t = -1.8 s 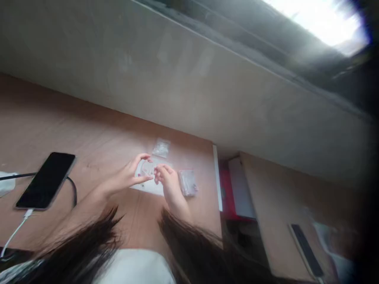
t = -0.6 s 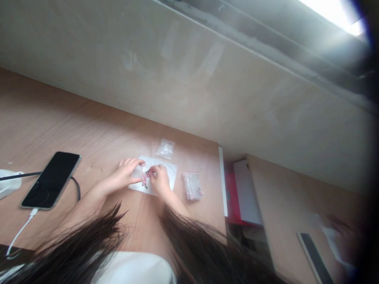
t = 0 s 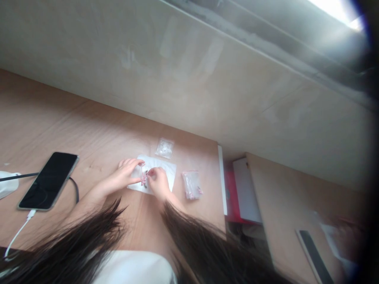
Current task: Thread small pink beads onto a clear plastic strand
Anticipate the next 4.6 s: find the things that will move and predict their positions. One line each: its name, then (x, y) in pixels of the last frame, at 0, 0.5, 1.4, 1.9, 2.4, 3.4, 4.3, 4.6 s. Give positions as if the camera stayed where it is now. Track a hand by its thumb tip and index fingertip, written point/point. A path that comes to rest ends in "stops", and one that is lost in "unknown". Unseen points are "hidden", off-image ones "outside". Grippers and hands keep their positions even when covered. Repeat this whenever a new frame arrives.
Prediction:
right hand: (150, 176)/(148, 174) (147, 172)/(146, 171) (150, 172)/(150, 172) (150, 175)/(146, 172) (148, 170)/(147, 170) (149, 185)/(148, 182) (145, 184)/(144, 184) (147, 183)/(146, 184)

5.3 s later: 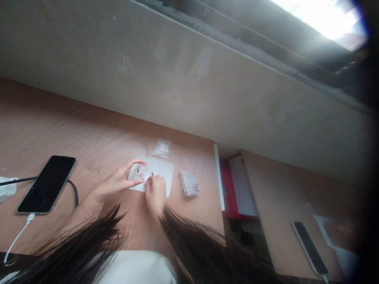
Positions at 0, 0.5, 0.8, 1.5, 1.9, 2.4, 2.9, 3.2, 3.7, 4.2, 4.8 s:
small clear zip bag: (139, 173) (139, 174) (139, 175) (141, 171) (146, 179) (150, 182) (152, 180) (152, 179) (152, 177) (196, 179) (191, 182)
left hand: (142, 179)/(146, 163) (142, 179)/(146, 166) (143, 180)/(148, 167) (147, 177)/(145, 162) (148, 171)/(149, 170) (147, 173)/(146, 177) (150, 172)/(148, 177) (154, 173)/(152, 178) (152, 171)/(150, 176) (136, 165)/(135, 169) (135, 168)/(135, 171)
right hand: (150, 183)/(147, 183) (151, 181)/(149, 181) (160, 172)/(159, 172) (157, 184)/(159, 177) (152, 177)/(150, 177) (159, 175)/(158, 179) (160, 174)/(160, 177) (157, 173)/(158, 177) (157, 175)/(156, 178) (201, 175)/(200, 177) (202, 179)/(200, 178)

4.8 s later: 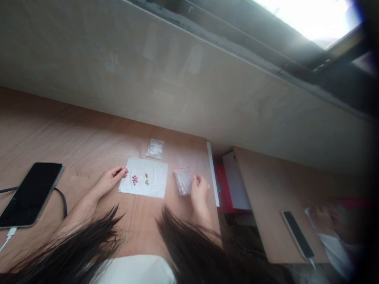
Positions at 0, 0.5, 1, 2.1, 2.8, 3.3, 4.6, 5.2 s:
small clear zip bag: (155, 148) (155, 148) (154, 148) (154, 177) (142, 186) (138, 182) (130, 180) (127, 179)
left hand: (127, 170)/(128, 173) (127, 171)/(128, 174) (126, 171)/(129, 174) (145, 177)/(141, 183) (146, 181)/(144, 189) (141, 181)/(143, 177) (133, 184)/(137, 171) (132, 185)/(135, 171)
right hand: (195, 177)/(194, 176) (198, 173)/(196, 172) (156, 156)/(152, 158) (164, 176)/(165, 175) (148, 179)/(148, 186) (146, 183)/(146, 188) (141, 179)/(141, 179) (147, 178)/(146, 178)

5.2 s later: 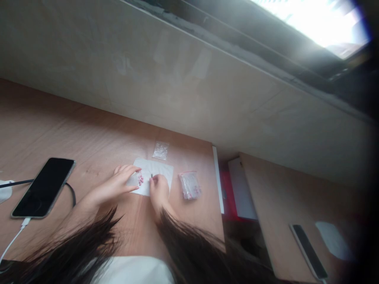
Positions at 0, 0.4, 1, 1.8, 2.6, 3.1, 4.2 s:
small clear zip bag: (134, 179) (133, 178) (133, 179) (133, 179) (133, 177) (134, 178) (146, 178)
left hand: (138, 185)/(141, 171) (136, 182)/(139, 170) (137, 183)/(139, 171) (136, 183)/(138, 170) (136, 182)/(139, 170) (136, 183)/(138, 170) (144, 170)/(146, 168)
right hand: (152, 179)/(151, 179) (144, 183)/(145, 182) (142, 180)/(143, 177) (145, 180)/(143, 179) (144, 180)/(144, 180) (144, 177)/(143, 178) (152, 179)/(152, 177)

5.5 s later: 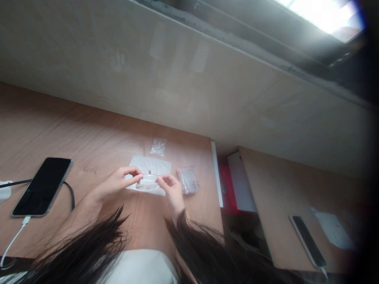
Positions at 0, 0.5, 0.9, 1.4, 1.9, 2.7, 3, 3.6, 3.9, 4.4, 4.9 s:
small clear zip bag: (149, 183) (148, 186) (149, 183) (153, 188) (208, 188) (187, 182) stops
small clear zip bag: (158, 147) (158, 147) (158, 147) (158, 147) (158, 147) (158, 147) (158, 146) (152, 168) (153, 171) (143, 175) (141, 181)
left hand: (143, 176)/(142, 182) (144, 182)/(144, 187) (151, 177)/(150, 181) (147, 169)/(147, 170) (139, 168)/(140, 172) (123, 166)/(124, 170) (125, 167)/(126, 171) (141, 172)/(143, 171) (141, 174)/(141, 176) (148, 179)/(145, 184) (148, 177)/(142, 185)
right hand: (159, 178)/(159, 181) (153, 181)/(154, 185) (156, 176)/(156, 180) (159, 178)/(159, 181) (203, 179)/(207, 179) (168, 160)/(165, 155) (163, 156)/(158, 157) (162, 173)/(163, 174) (169, 173)/(171, 172) (148, 175)/(146, 179) (147, 177)/(144, 181)

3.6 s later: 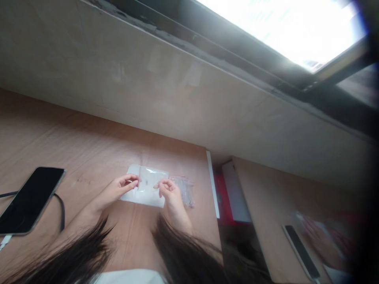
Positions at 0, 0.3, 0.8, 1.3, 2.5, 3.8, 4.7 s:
small clear zip bag: (150, 178) (151, 182) (142, 186) (140, 192) (128, 181) (125, 185) (125, 185)
left hand: (139, 182)/(140, 181) (139, 185)/(138, 187) (146, 190)/(142, 195) (145, 188)/(139, 196) (130, 187)/(134, 173) (128, 190)/(130, 177) (127, 189)/(129, 177)
right hand: (160, 183)/(160, 185) (166, 183)/(168, 182) (146, 186)/(143, 190) (144, 188)/(141, 193) (148, 182)/(150, 180) (137, 183)/(136, 183) (139, 183)/(138, 184)

